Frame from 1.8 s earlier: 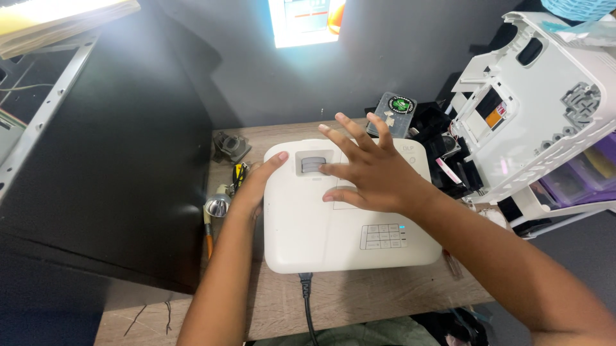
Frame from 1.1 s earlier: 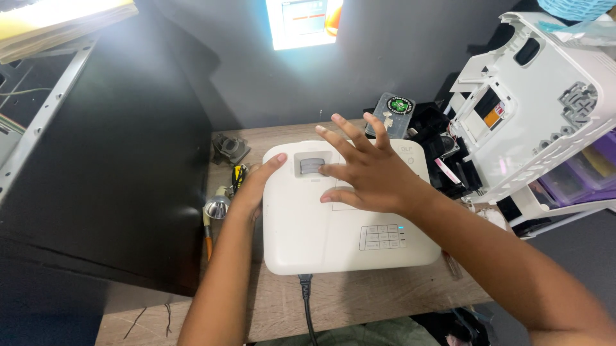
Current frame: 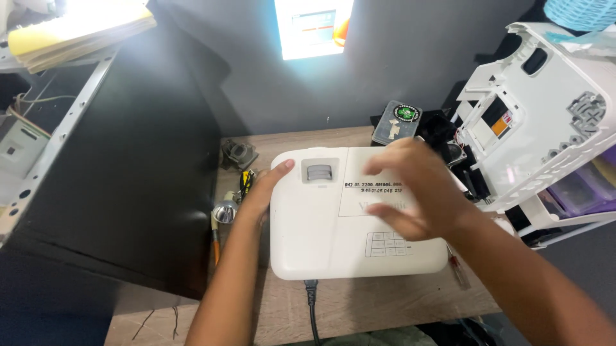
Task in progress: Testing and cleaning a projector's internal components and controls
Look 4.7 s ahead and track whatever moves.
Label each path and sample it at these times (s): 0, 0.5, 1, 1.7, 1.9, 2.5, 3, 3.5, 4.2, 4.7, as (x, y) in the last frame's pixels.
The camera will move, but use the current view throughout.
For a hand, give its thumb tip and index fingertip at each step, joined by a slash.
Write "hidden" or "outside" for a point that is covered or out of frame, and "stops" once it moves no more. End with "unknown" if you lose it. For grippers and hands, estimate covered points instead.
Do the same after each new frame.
right hand: (366, 215)/(363, 169) (351, 173)/(341, 173) (348, 183)/(338, 179) (339, 181)/(326, 177) (337, 180)/(322, 178) (342, 172)/(336, 177) (348, 179)/(336, 180) (344, 179)/(332, 181) (351, 175)/(334, 157) (408, 227)/(403, 196)

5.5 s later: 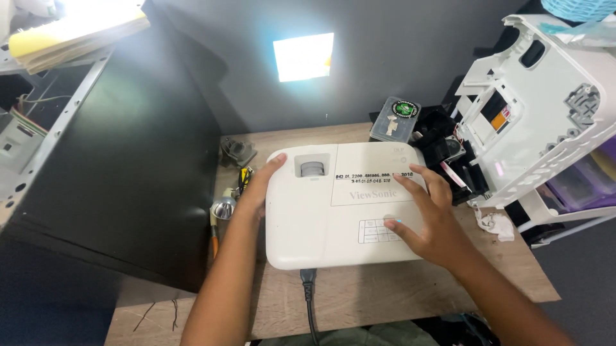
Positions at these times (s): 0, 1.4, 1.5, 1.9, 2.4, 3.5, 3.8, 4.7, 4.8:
left hand: (293, 154)/(297, 163) (295, 154)/(295, 170) (294, 155)/(291, 171) (292, 157)/(294, 169) (291, 155)/(284, 174) (260, 184)/(261, 174) (262, 214)/(247, 192) (284, 218)/(278, 203) (282, 217)/(274, 202)
right hand: (384, 226)/(395, 178) (410, 209)/(393, 199) (409, 219)/(392, 211) (383, 237)/(362, 223) (383, 236)/(363, 223) (343, 333)/(354, 331) (433, 280)/(431, 270) (422, 232)/(418, 221) (417, 228)/(415, 215)

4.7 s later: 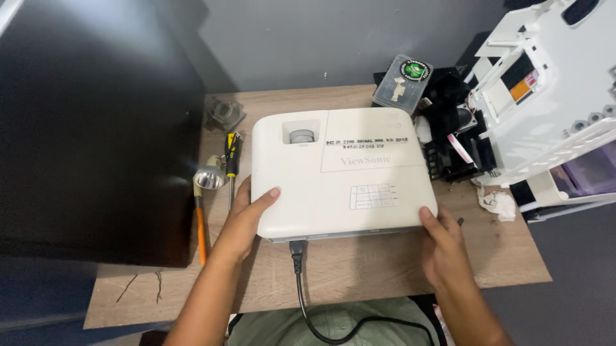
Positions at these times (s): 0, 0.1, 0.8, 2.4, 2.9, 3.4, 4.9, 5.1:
left hand: (276, 190)/(270, 172) (273, 190)/(266, 170) (273, 180)/(235, 148) (251, 188)/(246, 180) (294, 226)/(286, 188) (308, 182)/(280, 144) (289, 186)/(261, 150) (292, 190)/(276, 150)
right hand: (425, 210)/(421, 197) (421, 206)/(419, 191) (435, 204)/(445, 183) (366, 267)/(334, 252) (344, 269)/(343, 263) (393, 138)/(385, 114) (338, 159)/(332, 118) (331, 162)/(332, 118)

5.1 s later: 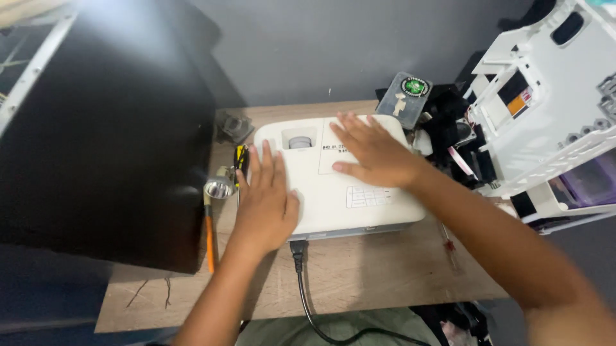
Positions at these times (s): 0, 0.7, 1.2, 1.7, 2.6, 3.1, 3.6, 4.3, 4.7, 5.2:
left hand: (293, 194)/(278, 157) (302, 200)/(286, 162) (291, 239)/(285, 195) (315, 255)/(286, 196) (316, 258)/(286, 197) (315, 255)/(285, 197) (294, 225)/(285, 199) stops
right hand: (330, 168)/(331, 127) (308, 179)/(301, 142) (380, 218)/(393, 164) (318, 256)/(325, 186) (357, 233)/(365, 205) (366, 226)/(373, 224) (333, 234)/(333, 188) (423, 107)/(398, 106) (417, 90)/(381, 103) (423, 92)/(380, 109)

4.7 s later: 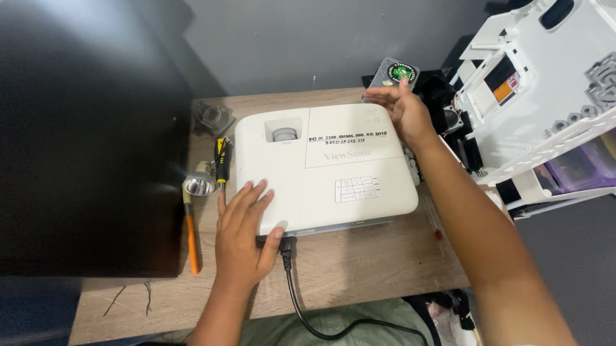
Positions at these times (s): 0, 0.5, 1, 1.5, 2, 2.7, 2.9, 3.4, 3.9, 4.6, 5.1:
crumpled white tissue: (412, 165) (412, 165) (412, 165) (412, 165) (412, 165) (410, 146) (427, 125) (449, 147) (471, 161) (495, 149) (515, 163)
left hand: (278, 226)/(273, 196) (275, 225)/(270, 195) (260, 221)/(256, 192) (223, 236)/(226, 218) (219, 233)/(224, 218) (223, 234)/(222, 219) (223, 229)/(217, 206) (333, 230)/(321, 195) (464, 164)/(435, 154) (465, 134)/(453, 122) (462, 157)/(467, 140)
right hand: (406, 78)/(369, 91) (412, 80)/(368, 97) (414, 77)/(372, 90) (423, 165)/(410, 153) (430, 166)/(420, 167) (418, 140)/(409, 138) (438, 115)/(439, 115) (465, 120)/(466, 122) (482, 136)/(485, 129) (480, 170)/(500, 142) (522, 171)/(532, 152)

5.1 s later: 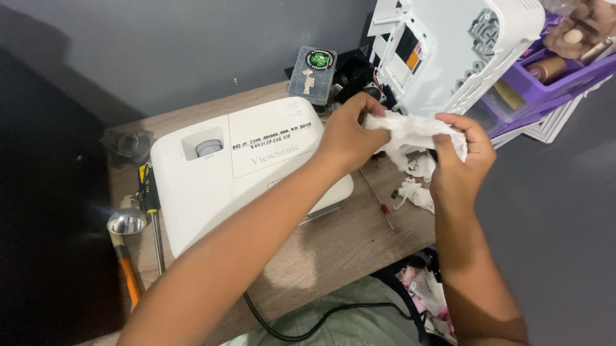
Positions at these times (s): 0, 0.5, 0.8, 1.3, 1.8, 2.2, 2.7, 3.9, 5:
crumpled white tissue: (412, 135) (480, 132) (520, 127) (305, 142) (232, 171) (193, 195) (162, 212) (150, 200) (147, 207)
left hand: (380, 134)/(381, 117) (358, 149)/(384, 131) (386, 139)/(396, 102) (165, 209)/(157, 181) (174, 243)/(182, 205) (139, 254)/(142, 200) (174, 250)/(144, 204) (180, 241)/(149, 210) (181, 242)/(154, 210)
right hand: (435, 135)/(439, 116) (517, 124)/(534, 112) (537, 125)/(553, 111) (310, 187)/(292, 158) (254, 246)/(233, 186) (227, 274)/(196, 210) (208, 285)/(170, 229) (169, 193)/(159, 201) (169, 208)/(169, 210)

